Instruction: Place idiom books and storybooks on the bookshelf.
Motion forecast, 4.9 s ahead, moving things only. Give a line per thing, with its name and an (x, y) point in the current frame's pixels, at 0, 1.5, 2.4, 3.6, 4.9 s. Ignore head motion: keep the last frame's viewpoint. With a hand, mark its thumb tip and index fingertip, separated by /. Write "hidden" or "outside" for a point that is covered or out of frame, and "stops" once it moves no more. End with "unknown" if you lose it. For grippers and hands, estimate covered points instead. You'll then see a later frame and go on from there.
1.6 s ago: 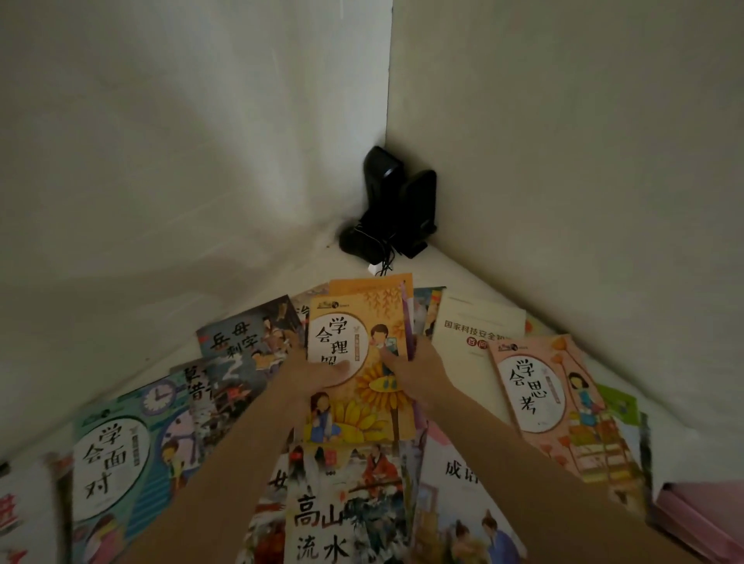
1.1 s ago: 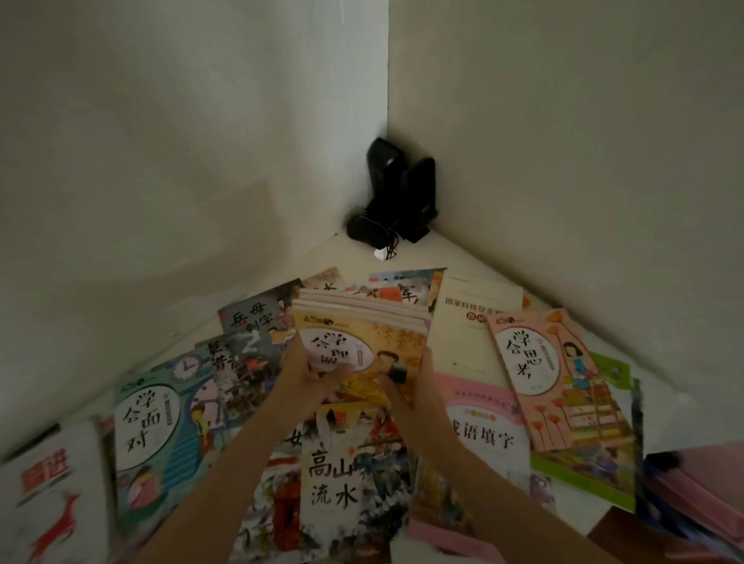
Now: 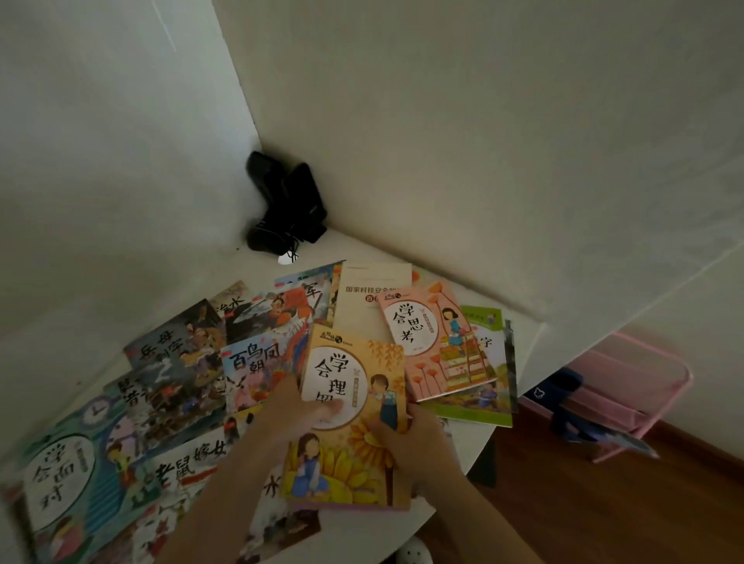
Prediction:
book stack with yellow sunflower cover: (351, 419) (477, 370) (202, 389) (26, 429) hidden
left hand: (344, 405)/(336, 387) (469, 362)/(437, 328) (166, 413)/(120, 364) outside unknown
right hand: (368, 416)/(382, 408) (482, 359)/(501, 368) (221, 404)/(236, 345) (54, 454)/(91, 372) unknown

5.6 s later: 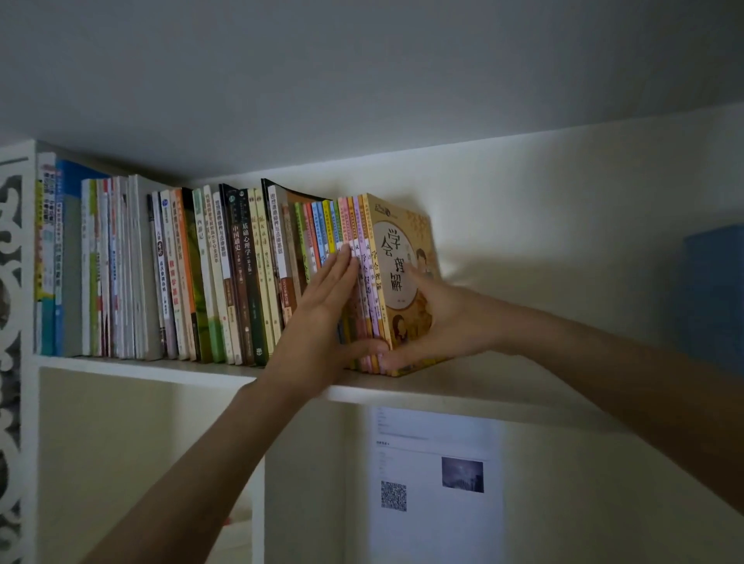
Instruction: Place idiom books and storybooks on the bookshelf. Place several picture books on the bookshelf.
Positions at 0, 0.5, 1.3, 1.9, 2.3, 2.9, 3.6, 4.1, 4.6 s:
left hand: (387, 344)/(357, 251) (371, 344)/(365, 268) outside outside outside unknown
right hand: (378, 362)/(385, 269) (378, 354)/(398, 271) outside unknown

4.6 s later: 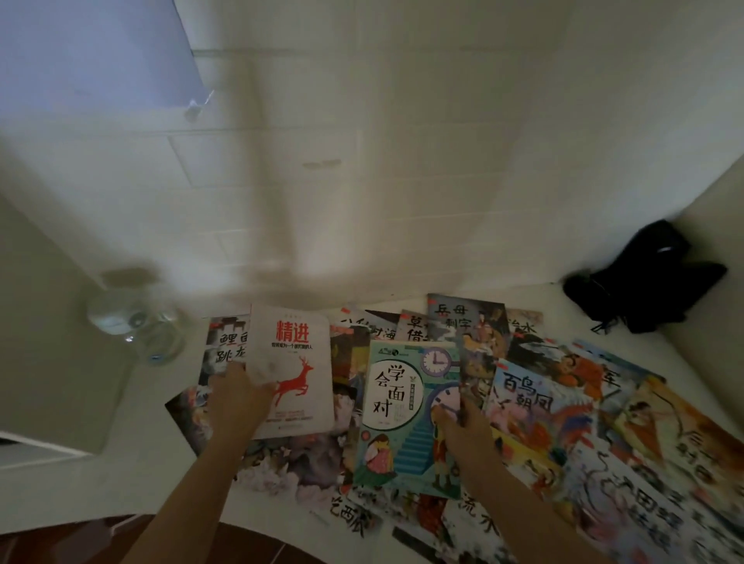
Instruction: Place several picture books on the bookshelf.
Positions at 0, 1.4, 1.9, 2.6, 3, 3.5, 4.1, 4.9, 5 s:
teal storybook with clocks: (409, 416) (523, 383) (492, 305) hidden hidden hidden hidden hidden hidden
white book with red deer: (291, 372) (506, 431) (484, 380) hidden hidden hidden hidden hidden hidden
left hand: (271, 382)/(247, 375) (487, 436)/(470, 382) (458, 405)/(434, 367) unknown
right hand: (438, 404)/(441, 389) (534, 450)/(587, 412) (514, 415)/(527, 384) unknown

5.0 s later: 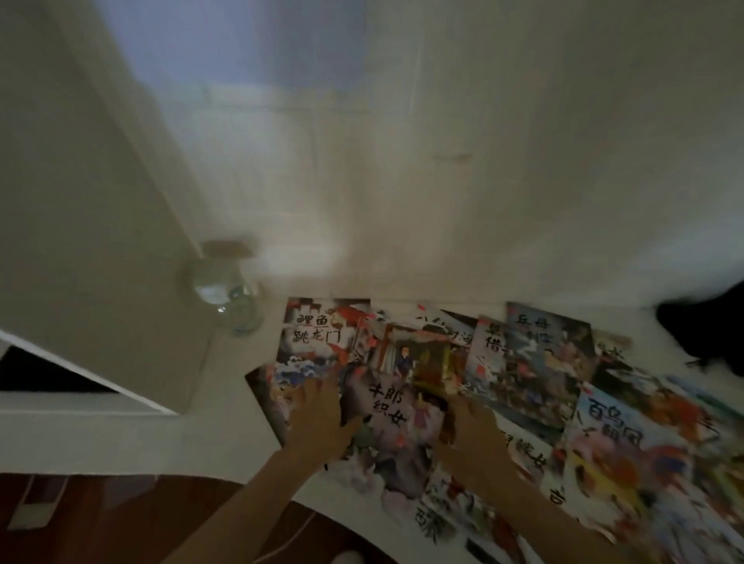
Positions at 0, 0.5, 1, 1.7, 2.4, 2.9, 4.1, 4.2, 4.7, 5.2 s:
purple Cowherd and Weaver picture book: (386, 433) (391, 404) (347, 373) (321, 365) (311, 432) (441, 406) (497, 506) (493, 501) (485, 475) (469, 472)
leaping carp picture book: (320, 343) (320, 343) (306, 315) (301, 291) hidden hidden hidden hidden hidden hidden
Snail Maiden picture book: (700, 563) (700, 563) (700, 563) (700, 563) (700, 563) (700, 563) (700, 563) (641, 529) (605, 519) (599, 523)
blue phoenix picture book: (628, 459) (628, 459) (628, 459) (628, 459) (628, 459) (628, 459) (628, 459) (628, 459) (634, 435) (633, 436)
mountain and stream picture book: (583, 526) (583, 526) (583, 526) (583, 526) (583, 526) (583, 526) (583, 526) (583, 526) (556, 552) (564, 561)
left hand: (363, 409)/(334, 363) (377, 402)/(355, 363) (341, 359)/(292, 324) (321, 335)/(297, 307) (312, 393)/(295, 363) (432, 353)/(425, 336) (476, 468)/(453, 424) (470, 467)/(449, 427) (471, 445)/(436, 385) (451, 457)/(417, 407)
right hand: (430, 433)/(441, 400) (415, 432)/(451, 391) (411, 397)/(448, 358) (351, 377)/(364, 352) (336, 422)/(355, 416) (477, 391)/(480, 395) (569, 524)/(587, 509) (607, 531)/(658, 525) (615, 536)/(690, 517) (629, 532)/(676, 507)

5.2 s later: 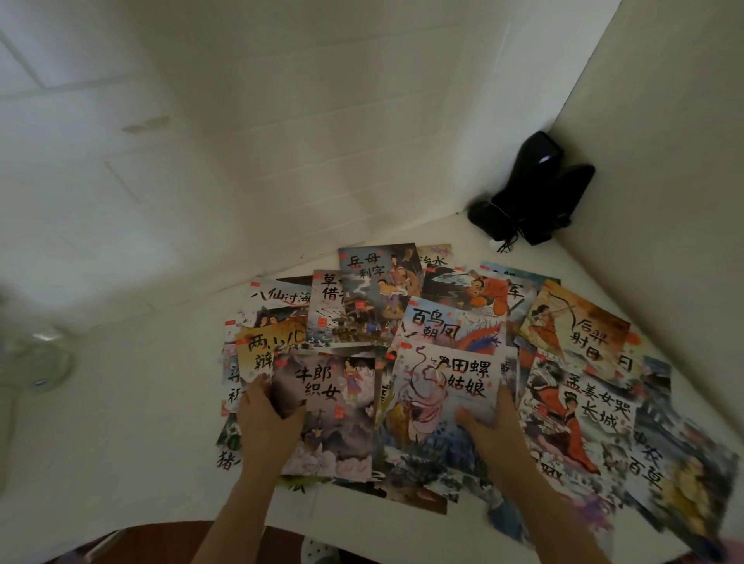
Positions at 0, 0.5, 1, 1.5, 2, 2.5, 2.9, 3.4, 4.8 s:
purple Cowherd and Weaver picture book: (323, 416) (279, 423) hidden hidden hidden hidden hidden hidden hidden
Snail Maiden picture book: (442, 407) (352, 403) (315, 420) (294, 378) (285, 365) (279, 376) (264, 372) (279, 431) hidden
blue phoenix picture book: (453, 326) (364, 312) (326, 334) (313, 346) hidden hidden hidden hidden hidden
left hand: (307, 411)/(267, 379) (263, 373)/(277, 385) (297, 397)/(287, 372) (279, 375)/(258, 339) (290, 375)/(247, 328) (282, 390)/(238, 367) (255, 383)/(231, 363) (268, 431)/(239, 407) unknown
right hand: (454, 405)/(489, 369) (381, 399)/(407, 369) (346, 414)/(381, 377) (345, 377)/(354, 364) (335, 373)/(358, 340) (316, 367)/(335, 350) (290, 367)/(322, 354) (311, 426)/(343, 412) unknown

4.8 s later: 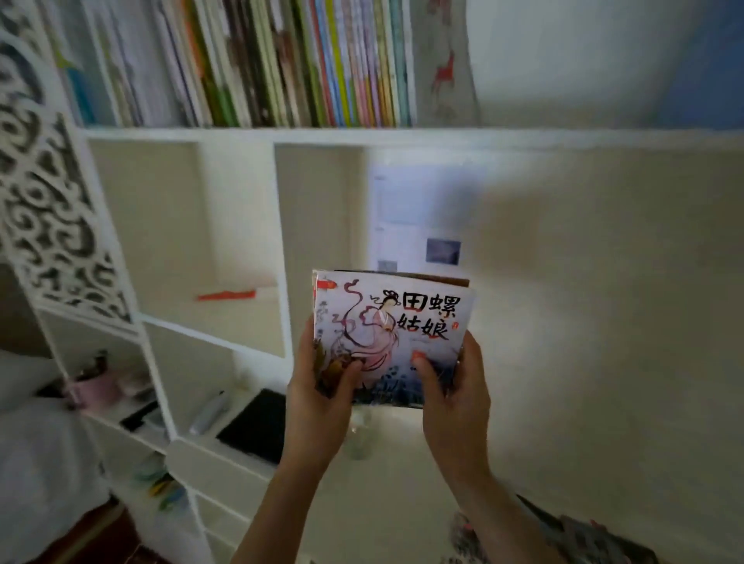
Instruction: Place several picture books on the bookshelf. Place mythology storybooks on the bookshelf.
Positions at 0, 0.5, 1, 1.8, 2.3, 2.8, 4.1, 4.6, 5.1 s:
Snail Maiden picture book: (389, 340) (475, 1) (470, 63) (439, 65) (441, 57) hidden hidden hidden hidden
gray Yue Fei picture book: (611, 560) (611, 560) (611, 560) (611, 560) (611, 560) (611, 560) (498, 530) (470, 507) (464, 503)
dark picture book with orange figure: outside outside outside outside outside outside outside (489, 562) (466, 496)
Chenxiang myth picture book: hidden hidden hidden hidden hidden hidden outside outside (479, 559)
left hand: (356, 363)/(320, 314) (427, 28)/outside (431, 84)/(426, 46) (428, 111)/(413, 108) (421, 100)/(409, 110) (500, 530)/(495, 497) (478, 551)/(451, 513) outside/(452, 527) (471, 531)/(451, 499)
right hand: (420, 355)/(441, 325) (506, 17)/outside (494, 70)/(499, 58) (429, 137)/(426, 80) (457, 102)/(450, 70) (586, 549)/(579, 535) outside outside outside

